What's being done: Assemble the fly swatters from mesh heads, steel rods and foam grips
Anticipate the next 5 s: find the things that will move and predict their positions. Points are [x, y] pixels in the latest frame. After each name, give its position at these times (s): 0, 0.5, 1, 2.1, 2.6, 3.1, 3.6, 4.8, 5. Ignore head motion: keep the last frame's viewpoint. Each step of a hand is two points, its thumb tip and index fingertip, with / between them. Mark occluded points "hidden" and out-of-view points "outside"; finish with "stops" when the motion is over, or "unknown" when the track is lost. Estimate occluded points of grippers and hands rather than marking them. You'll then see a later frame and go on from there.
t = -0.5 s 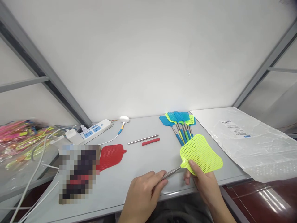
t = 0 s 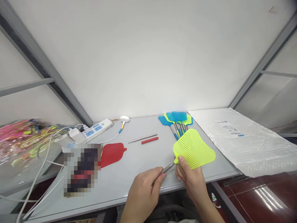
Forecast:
neon yellow fly swatter: [178, 160] [176, 163] [184, 170] [185, 175] [197, 166] [214, 163] [218, 160] [232, 164] [238, 163]
left hand: [164, 174]/[167, 180] [162, 179]/[163, 186] [175, 185]/[178, 194] [167, 188]/[162, 198] [162, 188]/[164, 187] [161, 186]/[164, 185] [161, 182]/[157, 181] [148, 162]/[146, 173] [136, 161]/[131, 173]
right hand: [180, 156]/[177, 161] [175, 165]/[175, 177] [177, 177]/[176, 182] [186, 174]/[184, 174] [198, 164]/[192, 164] [221, 159]/[213, 160] [222, 157]/[215, 158] [255, 154]/[249, 161] [255, 150]/[248, 156]

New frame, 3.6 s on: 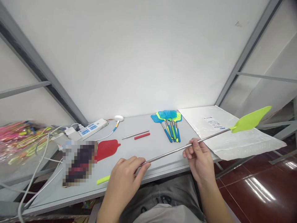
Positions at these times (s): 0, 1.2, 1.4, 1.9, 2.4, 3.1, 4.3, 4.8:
neon yellow fly swatter: [193, 144] [204, 147] [207, 146] [197, 144] [187, 151] [172, 149] [192, 147] [197, 147]
left hand: [147, 165]/[145, 167] [139, 152]/[137, 162] [127, 151]/[124, 162] [109, 154]/[111, 157] [125, 155]/[134, 162] [86, 164]/[90, 173] [124, 154]/[127, 158] [105, 159]/[111, 160]
right hand: [195, 141]/[191, 143] [221, 138]/[217, 144] [222, 136]/[219, 141] [179, 144]/[174, 151] [165, 152]/[161, 159] [187, 140]/[184, 143] [183, 144]/[177, 150] [190, 143]/[185, 150]

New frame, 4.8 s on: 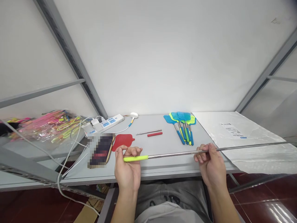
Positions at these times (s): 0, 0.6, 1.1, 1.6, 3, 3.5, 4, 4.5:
neon yellow fly swatter: [216, 150] [214, 149] [215, 152] [220, 152] [186, 147] [199, 149] [190, 151] [203, 143]
left hand: [126, 148]/[130, 150] [136, 146]/[138, 150] [128, 144]/[131, 148] [148, 147]/[153, 157] [135, 144]/[140, 152] [136, 144]/[140, 153] [151, 148]/[156, 157] [176, 157]/[177, 167]
right hand: [207, 145]/[201, 152] [193, 147]/[188, 148] [187, 153]/[186, 153] [179, 155]/[177, 153] [213, 141]/[203, 141] [224, 145]/[217, 142] [195, 150]/[195, 152] [181, 154]/[174, 149]

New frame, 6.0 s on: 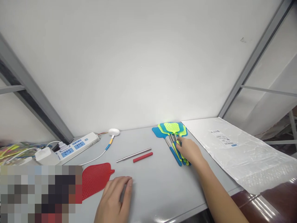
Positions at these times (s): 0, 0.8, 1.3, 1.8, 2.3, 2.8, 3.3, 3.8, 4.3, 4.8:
telescopic steel rod: [135, 155] [135, 157] [138, 162] [131, 165] [156, 150] [162, 146] [162, 150] [145, 167] [131, 173] [135, 175]
red foam grip: [143, 157] [141, 160] [143, 166] [133, 183] [136, 180] [137, 181] [137, 182] [137, 187] [135, 190] [138, 189]
left hand: [131, 185]/[131, 182] [133, 186]/[136, 187] [133, 191]/[136, 193] [139, 197]/[138, 184] [133, 191]/[132, 203] [132, 190]/[132, 202] [132, 191]/[132, 204] [137, 192]/[136, 202] [136, 193]/[138, 190] [137, 192]/[139, 194]
right hand: [179, 143]/[178, 142] [146, 157]/[144, 151] [140, 167]/[144, 168] [120, 176]/[128, 183] [153, 145]/[149, 158] [159, 143]/[152, 154] [155, 149]/[151, 163] [137, 155]/[134, 161] [109, 168]/[116, 187] [117, 168]/[128, 181]

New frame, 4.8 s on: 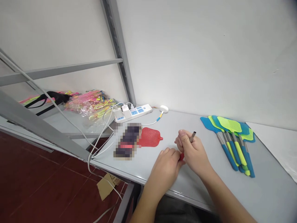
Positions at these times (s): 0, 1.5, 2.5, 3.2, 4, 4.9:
telescopic steel rod: [187, 146] [210, 148] [158, 154] [166, 149] [203, 166] [207, 173]
red foam grip: [181, 158] [191, 153] [155, 166] [174, 169] [192, 171] [190, 177]
red mesh swatter head: [149, 138] [149, 138] [149, 138] [180, 148] [251, 162] [259, 177]
left hand: [182, 159]/[182, 161] [181, 156]/[177, 166] [163, 160]/[167, 160] [167, 154]/[172, 154] [200, 172]/[207, 165] [202, 179]/[207, 170]
right hand: [178, 131]/[183, 146] [219, 130]/[212, 141] [161, 141]/[157, 150] [178, 156]/[180, 150] [240, 158]/[236, 164] [251, 174]/[249, 190]

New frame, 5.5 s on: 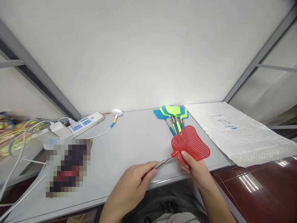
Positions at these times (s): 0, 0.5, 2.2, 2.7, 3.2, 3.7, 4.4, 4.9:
telescopic steel rod: [159, 165] [157, 153] [160, 159] [162, 154] [158, 160] [147, 163] [144, 179] [140, 174]
red foam grip: [146, 174] hidden hidden [126, 165] [142, 168] [156, 170] [160, 193] [152, 181]
red mesh swatter head: [190, 146] [189, 148] hidden [199, 144] [190, 137] [123, 135] [113, 148] [109, 156]
left hand: [156, 170]/[163, 167] [153, 156]/[156, 154] [155, 163]/[158, 164] [159, 156]/[162, 158] [157, 163]/[160, 168] [136, 157]/[144, 148] [121, 161]/[138, 166] [124, 163]/[140, 172]
right hand: [182, 151]/[186, 163] [183, 149]/[179, 161] unknown

